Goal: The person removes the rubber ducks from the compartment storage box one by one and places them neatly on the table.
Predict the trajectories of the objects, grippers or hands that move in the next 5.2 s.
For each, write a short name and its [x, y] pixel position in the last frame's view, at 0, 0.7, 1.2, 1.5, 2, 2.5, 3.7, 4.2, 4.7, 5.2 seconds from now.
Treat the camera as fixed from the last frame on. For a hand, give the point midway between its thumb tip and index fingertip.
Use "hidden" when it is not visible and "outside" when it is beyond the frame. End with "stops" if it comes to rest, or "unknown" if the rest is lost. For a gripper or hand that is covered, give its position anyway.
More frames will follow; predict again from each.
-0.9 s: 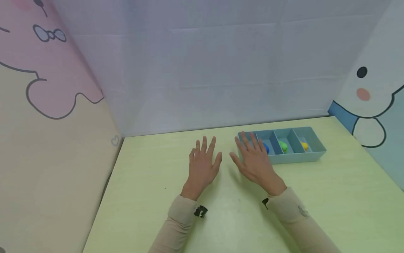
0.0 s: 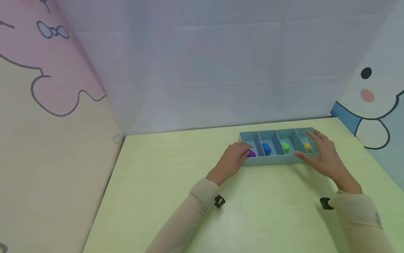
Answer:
purple rubber duck: [251, 153] hidden hidden hidden [255, 151] [253, 144] [228, 145] [227, 148] stops
left hand: [250, 151] [256, 155] [252, 152] [251, 154] [252, 151] [249, 144] [227, 141] [225, 144] stops
right hand: [300, 141] [312, 141] unknown

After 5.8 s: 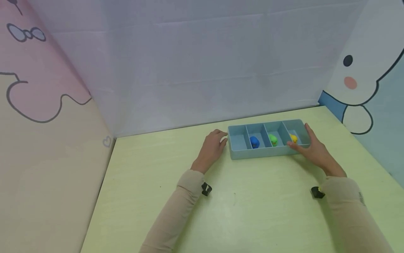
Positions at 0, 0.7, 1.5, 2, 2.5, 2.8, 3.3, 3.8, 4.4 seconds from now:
blue rubber duck: [254, 142] [254, 142] [254, 142] [254, 142] [254, 142] [258, 144] [258, 143] [260, 134] [252, 133]
left hand: [226, 137] [243, 137] [253, 140] [256, 141] [254, 142] [254, 143] [255, 141] [259, 135] [253, 131]

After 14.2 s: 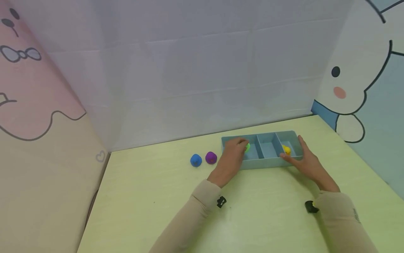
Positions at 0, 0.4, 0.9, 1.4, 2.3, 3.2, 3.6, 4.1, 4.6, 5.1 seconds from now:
green rubber duck: [247, 148] [233, 150] [218, 153] [202, 154] [186, 157] [184, 161] stops
left hand: [247, 145] [232, 147] [215, 151] [199, 151] [183, 155] [182, 160] [185, 156] [201, 148] [225, 149] [244, 149]

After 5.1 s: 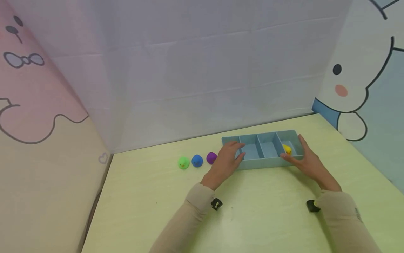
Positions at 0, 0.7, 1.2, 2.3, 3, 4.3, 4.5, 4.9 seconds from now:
yellow rubber duck: [287, 149] [287, 149] [287, 149] [287, 149] [287, 149] [295, 145] [294, 143] [281, 143]
left hand: [244, 150] [268, 148] [274, 146] [289, 146] [290, 149] [293, 145] [292, 143] [281, 143]

